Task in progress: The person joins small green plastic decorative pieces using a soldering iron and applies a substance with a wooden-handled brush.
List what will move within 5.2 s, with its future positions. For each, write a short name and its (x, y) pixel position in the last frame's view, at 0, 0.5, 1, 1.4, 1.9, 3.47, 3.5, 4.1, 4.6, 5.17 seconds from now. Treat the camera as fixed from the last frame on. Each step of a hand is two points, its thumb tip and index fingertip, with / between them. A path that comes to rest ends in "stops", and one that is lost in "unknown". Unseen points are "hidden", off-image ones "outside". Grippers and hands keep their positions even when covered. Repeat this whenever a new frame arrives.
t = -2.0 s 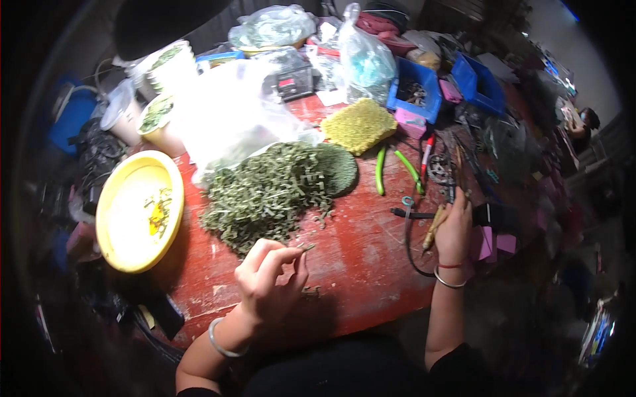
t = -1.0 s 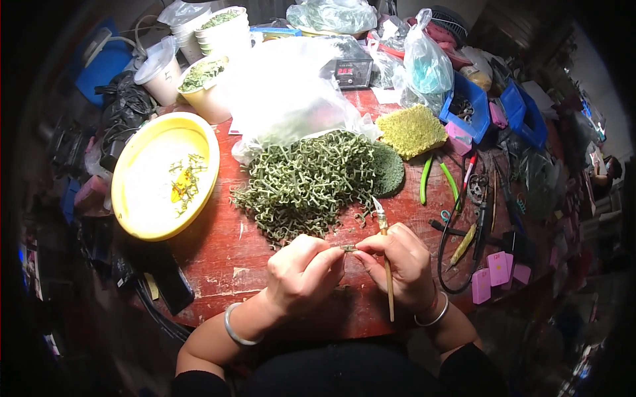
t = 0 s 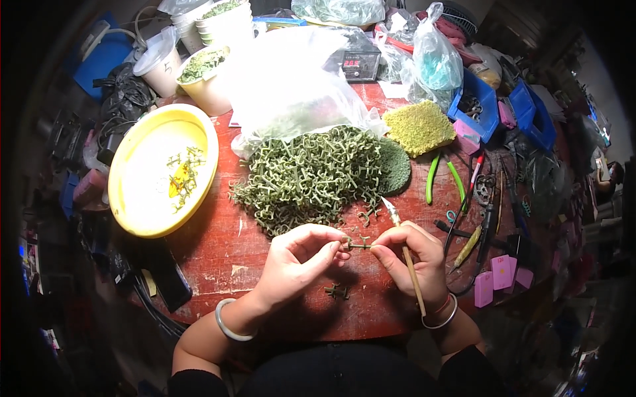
wooden-handled craft tool: (408, 259) (410, 260) (410, 284) (412, 304) (400, 303) (391, 308) (391, 308) (435, 280) (442, 274) (428, 282)
small green plastic piece: (357, 245) (358, 246) (351, 239) (348, 239) (351, 238) hidden hidden (356, 245) (190, 204) (164, 176)
left hand: (335, 246)/(342, 236) (339, 249)/(343, 249) (335, 248)/(338, 245) stops
right hand: (373, 248)/(379, 243) (375, 248)/(379, 243) (390, 293)/(387, 257) (375, 284)/(375, 271) (368, 285)/(367, 268) (364, 285)/(362, 271) (363, 285)/(363, 270) (405, 265)/(399, 258) (411, 260)/(408, 249) (399, 269)/(397, 259)

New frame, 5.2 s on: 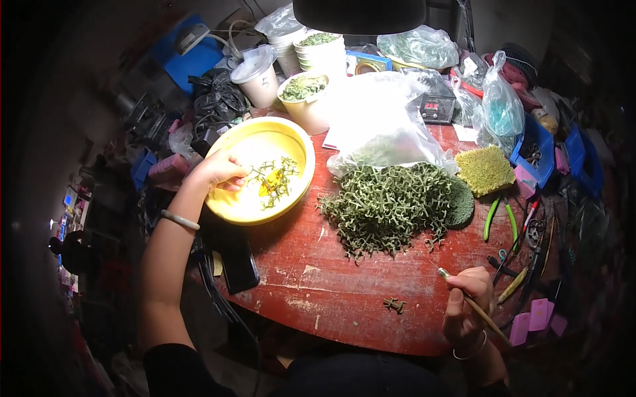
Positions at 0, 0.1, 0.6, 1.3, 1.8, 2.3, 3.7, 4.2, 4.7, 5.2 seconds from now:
wooden-handled craft tool: (472, 304) (472, 306) (452, 287) (453, 278) (449, 281) (460, 283) (456, 290) (463, 307) (461, 310) (457, 311)
small green plastic piece: (395, 306) (395, 306) (395, 306) (413, 272) (417, 271) (421, 279) (409, 273) (404, 271) (406, 273) (410, 273)
left hand: (249, 171)/(245, 174) (244, 172)/(241, 174) (376, 297)/(371, 288) (399, 282)/(397, 275) (407, 280)/(401, 275) (404, 286)/(417, 268) (401, 279)/(408, 268) stops
right hand: (450, 289)/(450, 279) (450, 290)/(450, 280) (439, 265)/(437, 255) (425, 274)/(434, 259) (420, 278)/(434, 265) (426, 285)/(439, 269) (433, 284)/(435, 273) (434, 292)/(435, 283) (427, 294)/(433, 282) (426, 294)/(433, 281)

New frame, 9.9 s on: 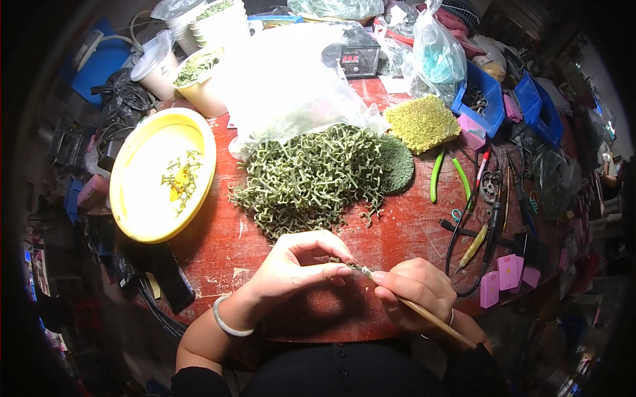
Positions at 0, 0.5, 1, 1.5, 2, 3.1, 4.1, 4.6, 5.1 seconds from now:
wooden-handled craft tool: (414, 307) (415, 307) (415, 309) (417, 301) (412, 301) (407, 279) (425, 282) (428, 266) (427, 271)
right hand: (370, 288)/(376, 276) (369, 292)/(375, 278) (369, 292)/(376, 278) (373, 286)/(380, 274) (371, 278)/(377, 264) (369, 281)/(374, 258) (377, 279)/(377, 267) (383, 270)/(380, 261) (382, 272)/(378, 264)

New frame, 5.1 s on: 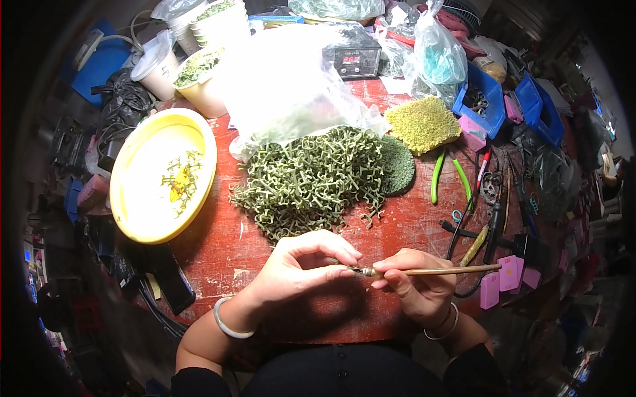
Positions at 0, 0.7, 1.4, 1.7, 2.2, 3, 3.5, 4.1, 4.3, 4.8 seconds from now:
wooden-handled craft tool: (427, 272) (427, 280) (428, 276) (429, 274) (428, 275) (431, 273) (428, 276) (443, 241) (417, 282) (408, 287)
small green plastic piece: (353, 268) (355, 268) (354, 268) (354, 268) (356, 268) (354, 268) (354, 268) (346, 253) (343, 251) (339, 249)
left hand: (343, 274)/(351, 264) (343, 272)/(351, 263) (343, 272)/(350, 264) (343, 272)/(350, 264) (344, 274)/(352, 265) (345, 274)/(352, 265) (345, 275)/(352, 265) (336, 251)/(341, 243) (336, 249)/(344, 237) (339, 260)/(349, 237)
right hand: (383, 273)/(379, 265) (379, 280)/(376, 271) (380, 276)/(380, 266) (381, 273)/(381, 265) (379, 279)/(378, 271) (381, 275)/(383, 267) (379, 277)/(381, 269) (404, 233)/(398, 222) (382, 271)/(377, 254) (371, 274)/(369, 259)

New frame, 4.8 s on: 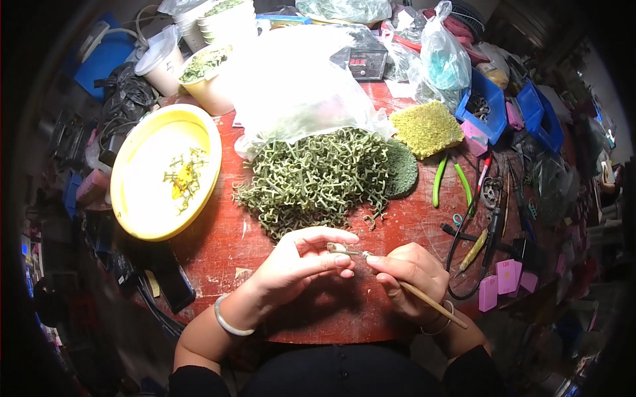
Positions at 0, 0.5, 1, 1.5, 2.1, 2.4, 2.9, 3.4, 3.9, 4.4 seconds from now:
wooden-handled craft tool: (410, 288) (411, 289) (415, 286) (414, 287) (422, 283) (425, 278) (431, 272) (398, 252) (412, 252) (393, 249)
small green plastic piece: (342, 250) (341, 251) (341, 252) (341, 252) (342, 253) (342, 261) (344, 260) (352, 255) (329, 249) (320, 250)
small green plastic piece: (374, 219) (374, 219) (374, 219) (374, 219) (374, 219) (374, 219) (374, 219) (374, 219) (378, 233) (371, 237)
left hand: (342, 261)/(352, 238) (342, 260)/(353, 240) (341, 260)/(352, 241) (342, 260)/(353, 241) (341, 264)/(353, 244) (348, 271)/(361, 250) (348, 269)/(364, 251) (345, 268)/(360, 249) (339, 256)/(334, 253) (348, 258)/(341, 258)
right hand: (375, 275)/(373, 260) (378, 275)/(375, 260) (382, 273)/(379, 258) (380, 274)/(376, 260) (383, 272)/(383, 257) (390, 267)/(384, 260) (397, 259)/(391, 253) (384, 239)/(382, 222) (394, 237)/(393, 226) (390, 244)/(388, 231)

